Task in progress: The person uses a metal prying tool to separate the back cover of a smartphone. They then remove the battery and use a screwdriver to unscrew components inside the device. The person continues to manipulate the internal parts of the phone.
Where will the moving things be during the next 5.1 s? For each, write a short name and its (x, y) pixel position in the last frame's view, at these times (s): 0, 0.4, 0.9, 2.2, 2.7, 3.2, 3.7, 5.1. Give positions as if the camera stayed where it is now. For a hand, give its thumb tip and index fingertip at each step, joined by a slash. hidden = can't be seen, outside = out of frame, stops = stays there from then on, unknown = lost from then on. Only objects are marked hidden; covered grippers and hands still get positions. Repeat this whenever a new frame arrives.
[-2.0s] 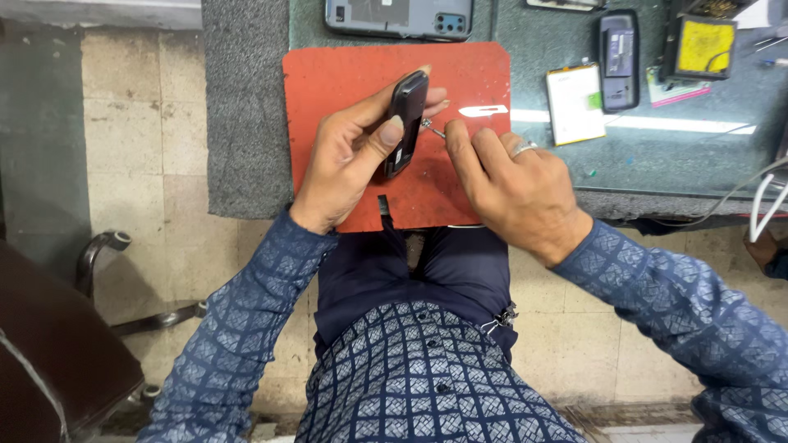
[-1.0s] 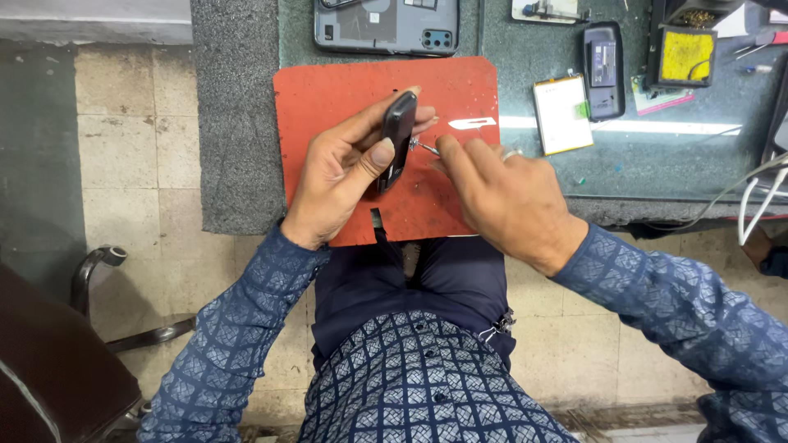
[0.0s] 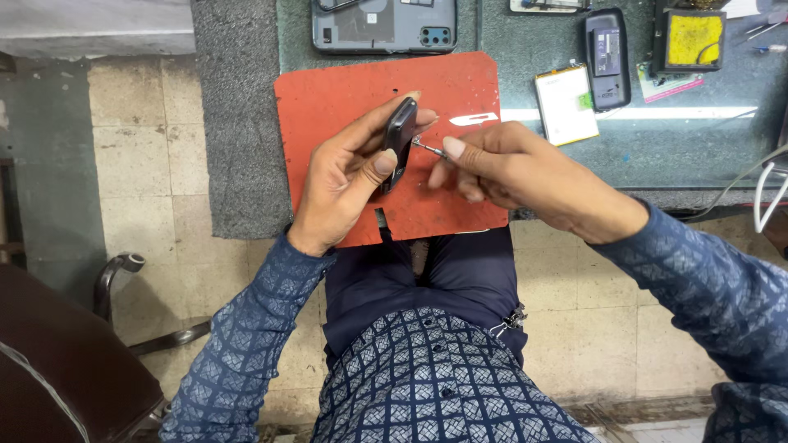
small black mobile phone: (398, 143) (394, 143) (401, 146) (394, 141) (394, 140) (392, 140) (393, 138) (454, 102)
silver precision screwdriver: (446, 155) (443, 151) (444, 154) (461, 143) (466, 142) (467, 138) (477, 139) (549, 157)
left hand: (395, 155)/(405, 96) (394, 156)/(403, 94) (398, 161)/(407, 99) (397, 150)/(397, 88) (396, 149)/(394, 88) (396, 145)/(397, 87) (392, 139)/(399, 86) (500, 112)/(492, 63)
right hand: (449, 146)/(444, 188) (444, 159)/(454, 134) (448, 154)/(442, 179) (450, 144)/(463, 143) (460, 149)/(468, 133) (477, 148)/(469, 117) (472, 149)/(464, 115) (559, 155)/(558, 142)

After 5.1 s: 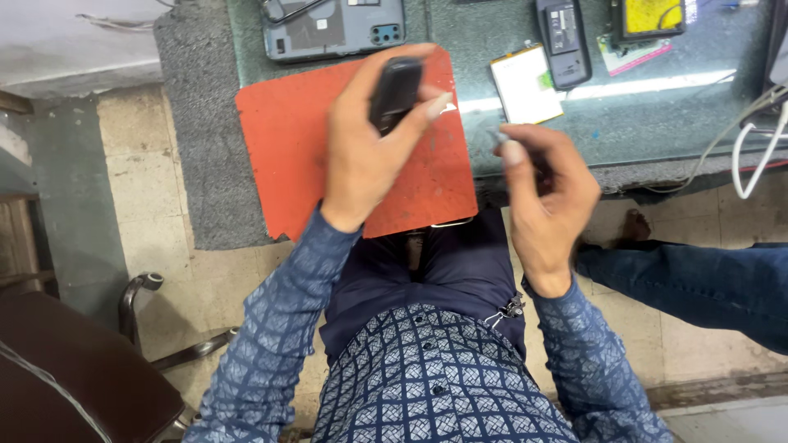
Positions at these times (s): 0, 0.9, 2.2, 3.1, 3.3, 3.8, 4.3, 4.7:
small black mobile phone: (394, 98) (365, 115) (351, 146) stops
silver precision screwdriver: (502, 140) (465, 164) (407, 163) (386, 166) (392, 163) (394, 159) (397, 161) (396, 165)
left hand: (441, 101)/(425, 54) (346, 70)/(379, 25) (334, 112)/(373, 101) (326, 108)/(365, 108) (328, 111)/(366, 111) stops
right hand: (511, 137)/(510, 124) (464, 172)/(463, 154) (393, 163)/(403, 154) (381, 162)/(385, 159) (384, 161)/(396, 158) (379, 161)/(393, 155) (377, 165)/(393, 157) (385, 166)/(393, 162)

